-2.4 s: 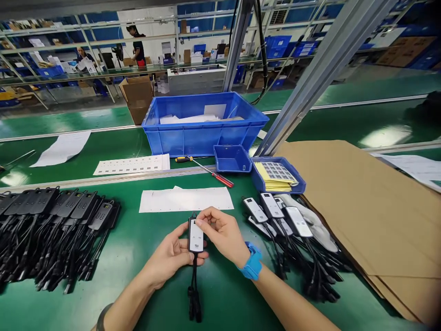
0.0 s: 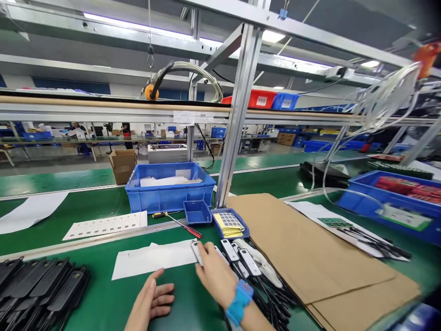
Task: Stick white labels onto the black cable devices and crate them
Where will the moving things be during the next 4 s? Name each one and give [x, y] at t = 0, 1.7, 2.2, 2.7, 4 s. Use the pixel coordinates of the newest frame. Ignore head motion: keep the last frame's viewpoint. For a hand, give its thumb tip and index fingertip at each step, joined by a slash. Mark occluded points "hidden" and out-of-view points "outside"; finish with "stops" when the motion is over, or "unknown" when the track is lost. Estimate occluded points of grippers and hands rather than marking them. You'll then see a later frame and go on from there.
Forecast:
black cable device: [198, 253] [225, 265] stops
white label: [197, 252] [226, 264] stops
blank white backing paper: [156, 258] [156, 253] [176, 229] stops
sheet of white labels: [106, 225] [106, 225] [109, 231] [107, 231] outside
left hand: [153, 274]/[160, 269] [173, 306]/[174, 298] unknown
right hand: [203, 264]/[196, 243] [153, 259]/[155, 243] [136, 227]/[140, 222] [134, 220]/[135, 221] outside

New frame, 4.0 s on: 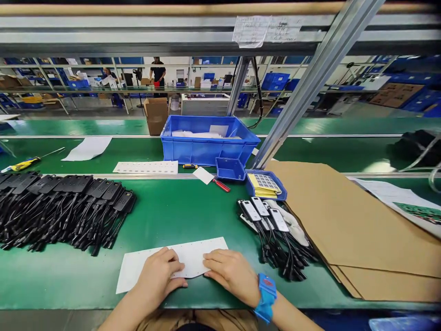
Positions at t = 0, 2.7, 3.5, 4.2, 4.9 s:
sheet of white labels: [174, 262] [166, 272] [170, 262] [178, 252] [168, 258]
left hand: [186, 284]/[184, 271] [139, 279]/[139, 283] [172, 266]/[172, 258] [169, 249]/[168, 250] [207, 255]/[203, 253]
right hand: [205, 272]/[202, 269] [194, 267]/[199, 270] [192, 265]/[196, 267] [206, 244]/[206, 247] [219, 250]/[219, 256]

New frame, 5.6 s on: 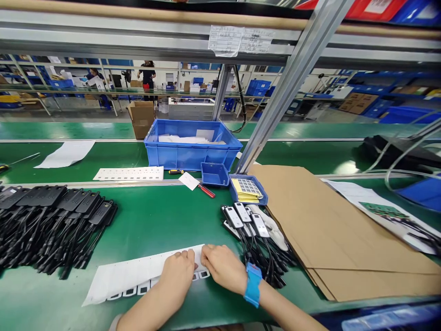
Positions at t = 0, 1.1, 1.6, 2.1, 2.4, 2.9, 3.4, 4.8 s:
sheet of white labels: [148, 275] [162, 210] [157, 197] stops
black cable device: [104, 212] [104, 212] [101, 219] [143, 203] [166, 218] [180, 229] [181, 231] [176, 227]
white label: hidden hidden hidden [177, 224] [186, 215] [181, 222] [180, 227] [175, 224]
left hand: [190, 262]/[191, 262] [181, 191]/[180, 189] [91, 213]/[76, 207] [138, 211]/[140, 214] [163, 211]/[172, 221] [182, 236]/[181, 220] [183, 238]/[183, 221] [170, 221]/[179, 217]

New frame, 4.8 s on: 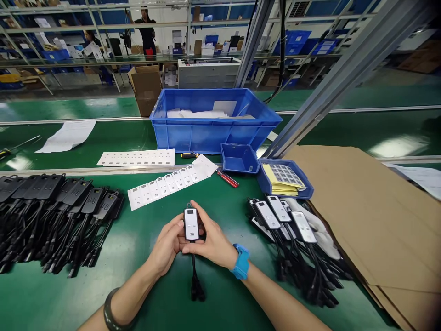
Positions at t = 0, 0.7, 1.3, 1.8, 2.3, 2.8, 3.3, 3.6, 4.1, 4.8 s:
black cable device: [192, 225] [215, 207] [289, 216] stops
white label: [191, 223] [214, 206] [289, 215] stops
black cable device: [106, 206] [106, 206] [106, 206] [106, 206] [106, 206] [94, 204] [157, 204] [178, 216] [187, 222] [195, 227]
white label: hidden hidden hidden [212, 175] [202, 203] [201, 207] [206, 210] [208, 213] [203, 217] [196, 227]
left hand: [185, 220]/[195, 213] [183, 215]/[180, 195] [169, 209]/[172, 197] [161, 209]/[165, 195] [93, 207]/[79, 207] [98, 205]/[78, 205] [165, 210]/[164, 202] [190, 231]/[185, 214] [199, 240]/[192, 219] [200, 240]/[197, 220]
right hand: [183, 243]/[190, 201] [211, 215]/[209, 188] [212, 187]/[204, 182] [219, 176]/[218, 177] [215, 201]/[213, 202] [213, 204]/[212, 207] [218, 202]/[216, 207] [219, 201]/[218, 207] [210, 205]/[212, 211] [197, 216]/[201, 216]

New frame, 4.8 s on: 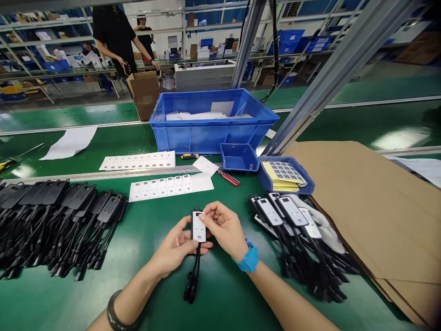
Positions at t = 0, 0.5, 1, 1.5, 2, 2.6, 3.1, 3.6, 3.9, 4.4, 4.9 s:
black cable device: [198, 227] [199, 227] [197, 227] [189, 223] [235, 200] [272, 208] stops
white label: [199, 226] [201, 226] [197, 225] [189, 222] [233, 199] [272, 207] stops
black cable device: [110, 209] [110, 209] [110, 209] [110, 209] [110, 209] [110, 209] [110, 209] [120, 206] [120, 211] [195, 227] [199, 230]
white label: hidden hidden hidden hidden hidden hidden [199, 183] [196, 211] [201, 213] [203, 220] [200, 229]
left hand: [203, 239]/[200, 219] [204, 239]/[202, 219] [193, 224]/[200, 221] [192, 222]/[191, 211] [178, 212]/[174, 195] [166, 210]/[164, 199] [148, 210]/[143, 195] [125, 208]/[115, 204] [124, 205]/[116, 196] [204, 243]/[200, 217] [205, 247]/[201, 217]
right hand: [200, 215]/[204, 216] [201, 215]/[205, 216] [195, 220]/[199, 203] [193, 222]/[187, 203] [233, 210]/[233, 186] [195, 184]/[191, 180] [214, 180]/[212, 181] [210, 204]/[210, 204] [215, 204]/[213, 205] [207, 208]/[209, 210] [199, 216]/[202, 217]

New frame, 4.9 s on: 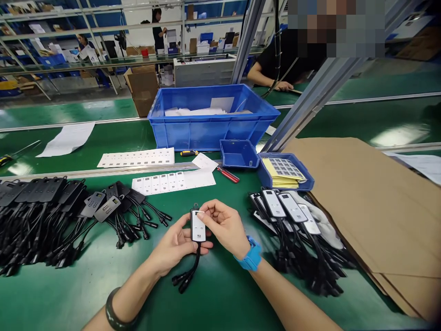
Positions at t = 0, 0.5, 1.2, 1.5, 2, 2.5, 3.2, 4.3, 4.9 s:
black cable device: [198, 226] [200, 227] [196, 225] [189, 218] [191, 212] [230, 209] [286, 204] stops
white label: [198, 225] [200, 226] [197, 224] [189, 217] [192, 212] [231, 208] [286, 204] stops
black cable device: hidden hidden hidden hidden hidden hidden [113, 198] [191, 224] [197, 229]
white label: hidden hidden hidden hidden hidden hidden [179, 188] [201, 223] [199, 229]
left hand: [203, 243]/[200, 214] [205, 239]/[201, 214] [195, 228]/[198, 214] [186, 216]/[192, 208] [182, 213]/[186, 201] [169, 208]/[163, 194] [166, 210]/[162, 197] [201, 241]/[199, 214] [207, 246]/[201, 215]
right hand: [198, 213]/[201, 214] [200, 213]/[202, 215] [195, 216]/[199, 202] [189, 226]/[188, 199] [192, 222]/[189, 193] [270, 197]/[266, 182] [188, 183]/[187, 186] [202, 209]/[202, 210] [199, 215]/[199, 216]

